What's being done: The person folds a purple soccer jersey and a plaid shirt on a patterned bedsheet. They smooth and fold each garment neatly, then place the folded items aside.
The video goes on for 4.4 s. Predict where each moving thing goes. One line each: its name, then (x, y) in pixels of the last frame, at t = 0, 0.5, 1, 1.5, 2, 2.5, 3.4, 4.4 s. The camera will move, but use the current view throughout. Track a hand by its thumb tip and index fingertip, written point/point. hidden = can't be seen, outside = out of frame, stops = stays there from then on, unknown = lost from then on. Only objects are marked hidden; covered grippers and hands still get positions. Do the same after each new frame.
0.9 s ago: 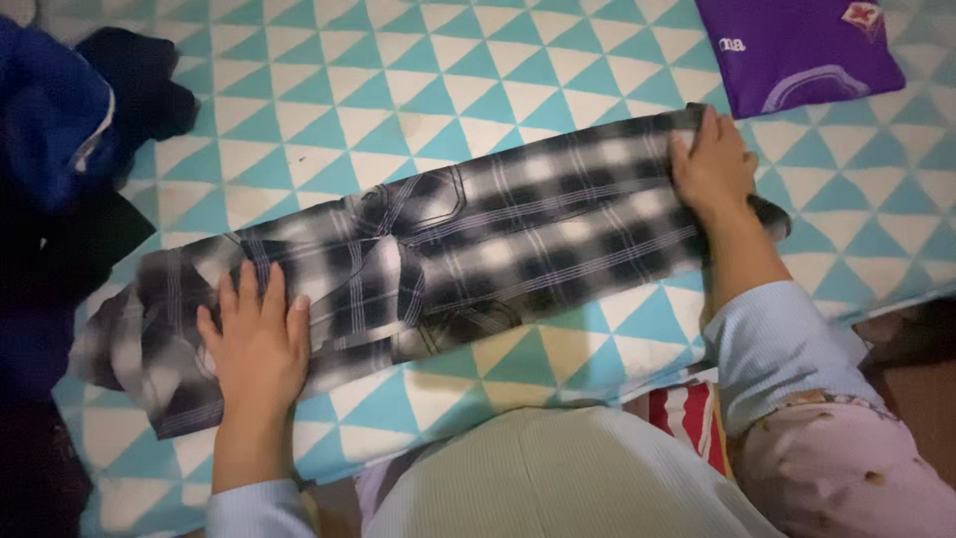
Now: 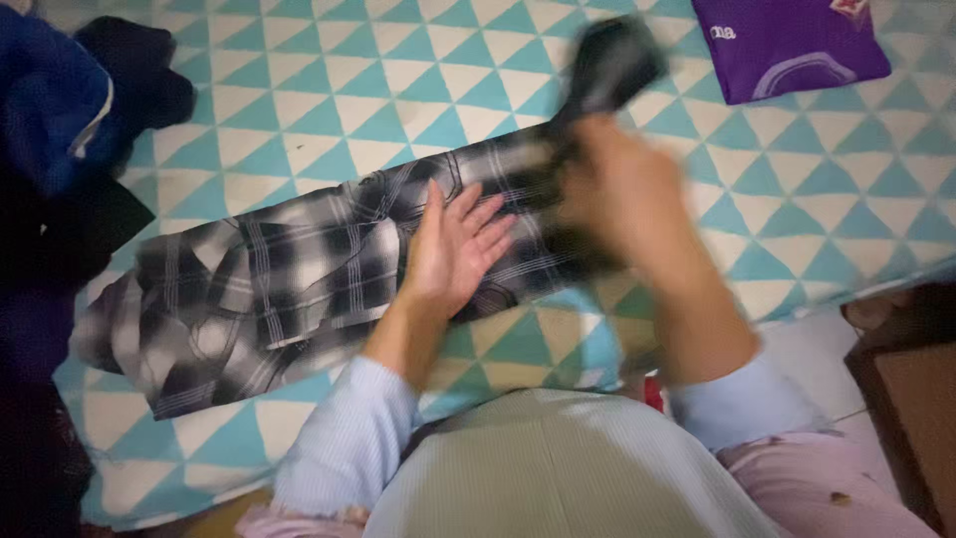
left hand: (430, 186)/(481, 186) (485, 185)/(503, 180) (493, 165)/(497, 149) (495, 192)/(471, 151) (494, 176)/(482, 183) (499, 175)/(485, 184) (583, 216)/(583, 160) (574, 230)/(516, 153)
right hand: (577, 184)/(584, 145) (587, 206)/(586, 166) (574, 102)/(580, 65) (549, 107)/(566, 104) (527, 198)/(550, 181) (551, 164)/(566, 178) (538, 182)/(538, 163) (550, 176)/(558, 136)

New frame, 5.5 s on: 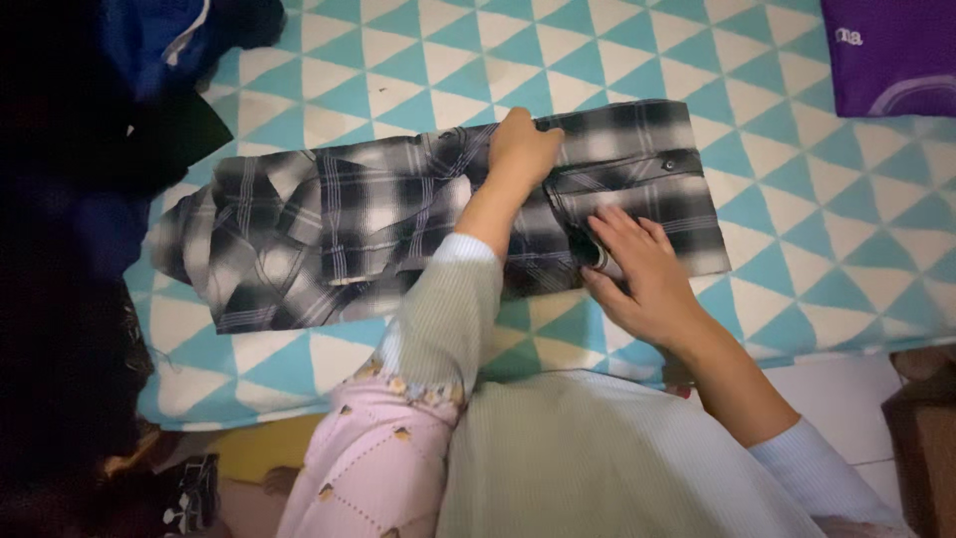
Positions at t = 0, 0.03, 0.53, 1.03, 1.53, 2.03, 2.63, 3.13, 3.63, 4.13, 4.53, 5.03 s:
black and white plaid shirt: (441, 217) (440, 214) (434, 206) (426, 211) (427, 221) (424, 229) (438, 225) (423, 235) (434, 233) (433, 232) (419, 215) (596, 195)
left hand: (555, 126)/(527, 113) (556, 126)/(528, 115) (542, 133)/(538, 109) (528, 151)/(527, 105) (613, 247)/(577, 198) (585, 205)/(560, 148) (592, 202)/(549, 150) (497, 280)/(462, 210) (508, 252)/(521, 218) (664, 172)/(602, 175) (620, 142)/(622, 156) (710, 112)/(732, 124)
right hand: (589, 280)/(594, 217) (589, 276)/(591, 217) (599, 267)/(592, 207) (559, 280)/(545, 226) (625, 264)/(610, 235) (582, 173)/(597, 138) (626, 176)/(667, 134) (668, 223)/(703, 188) (673, 241)/(716, 185) (636, 234)/(683, 183) (503, 377)/(489, 352) (509, 192)/(535, 146)

